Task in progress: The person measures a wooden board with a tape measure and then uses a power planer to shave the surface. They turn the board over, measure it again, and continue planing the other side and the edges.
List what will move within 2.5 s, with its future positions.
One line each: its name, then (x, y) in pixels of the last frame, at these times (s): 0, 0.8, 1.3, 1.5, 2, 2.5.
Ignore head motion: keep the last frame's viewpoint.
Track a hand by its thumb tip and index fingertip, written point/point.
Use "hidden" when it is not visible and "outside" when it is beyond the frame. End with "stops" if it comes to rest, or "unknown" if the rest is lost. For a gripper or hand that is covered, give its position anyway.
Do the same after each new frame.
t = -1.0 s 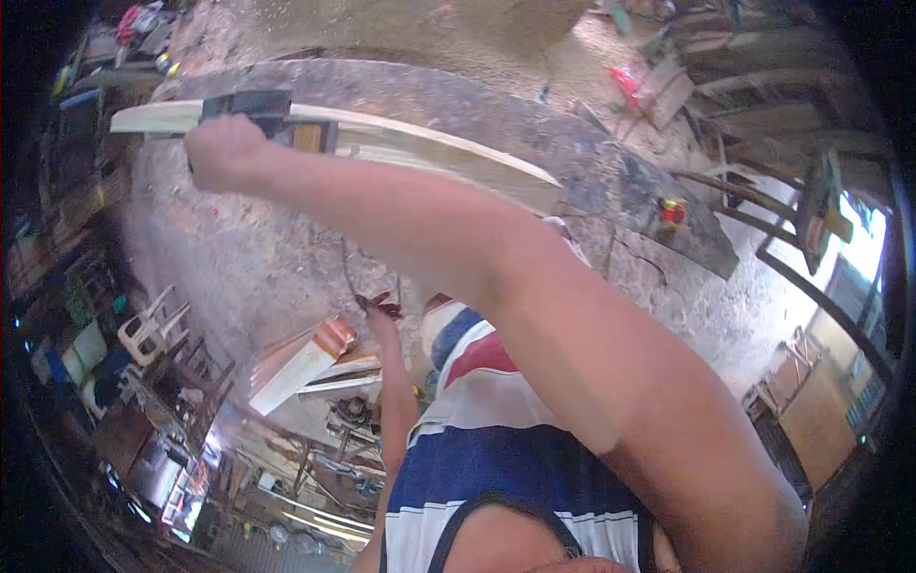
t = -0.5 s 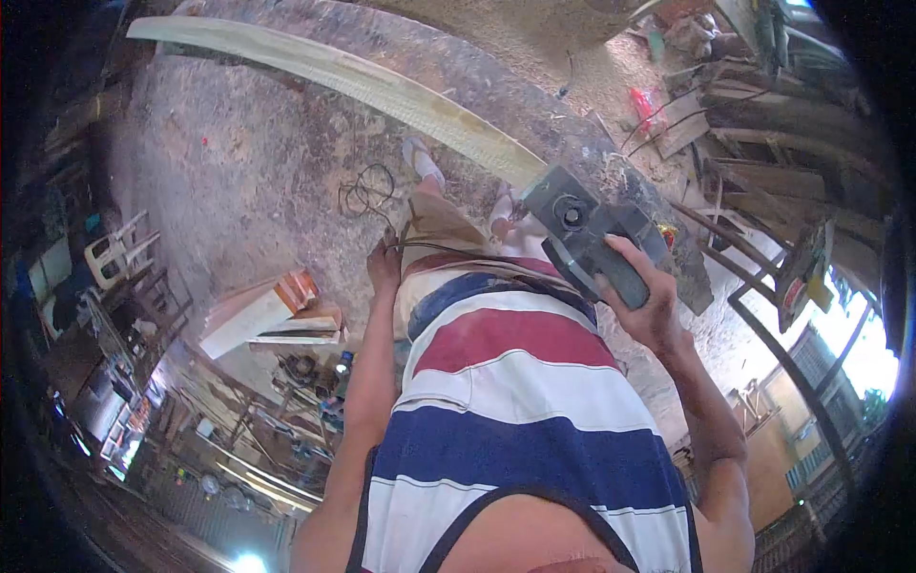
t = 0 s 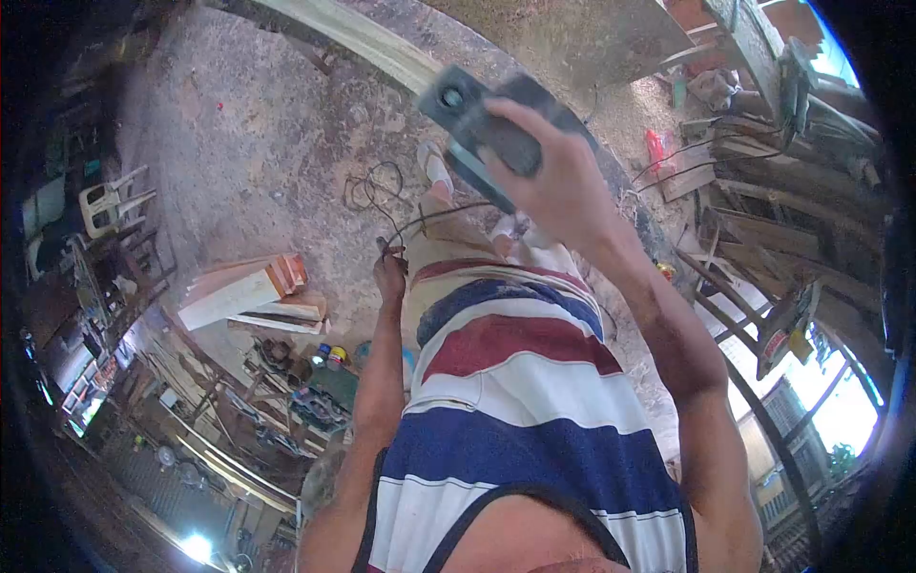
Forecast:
dark gray electric planer: (504, 136) (581, 256) (382, 102) (420, 124) (516, 191) (570, 209)
black power cord: (401, 229) (430, 268) (395, 245) (396, 245) (398, 245) (408, 250)
left hand: (383, 246)/(401, 250) (422, 269)/(428, 269) (394, 258)/(404, 258) unknown
right hand: (495, 158)/(495, 109) (596, 284)/(603, 242) (373, 102)/(378, 62) unknown

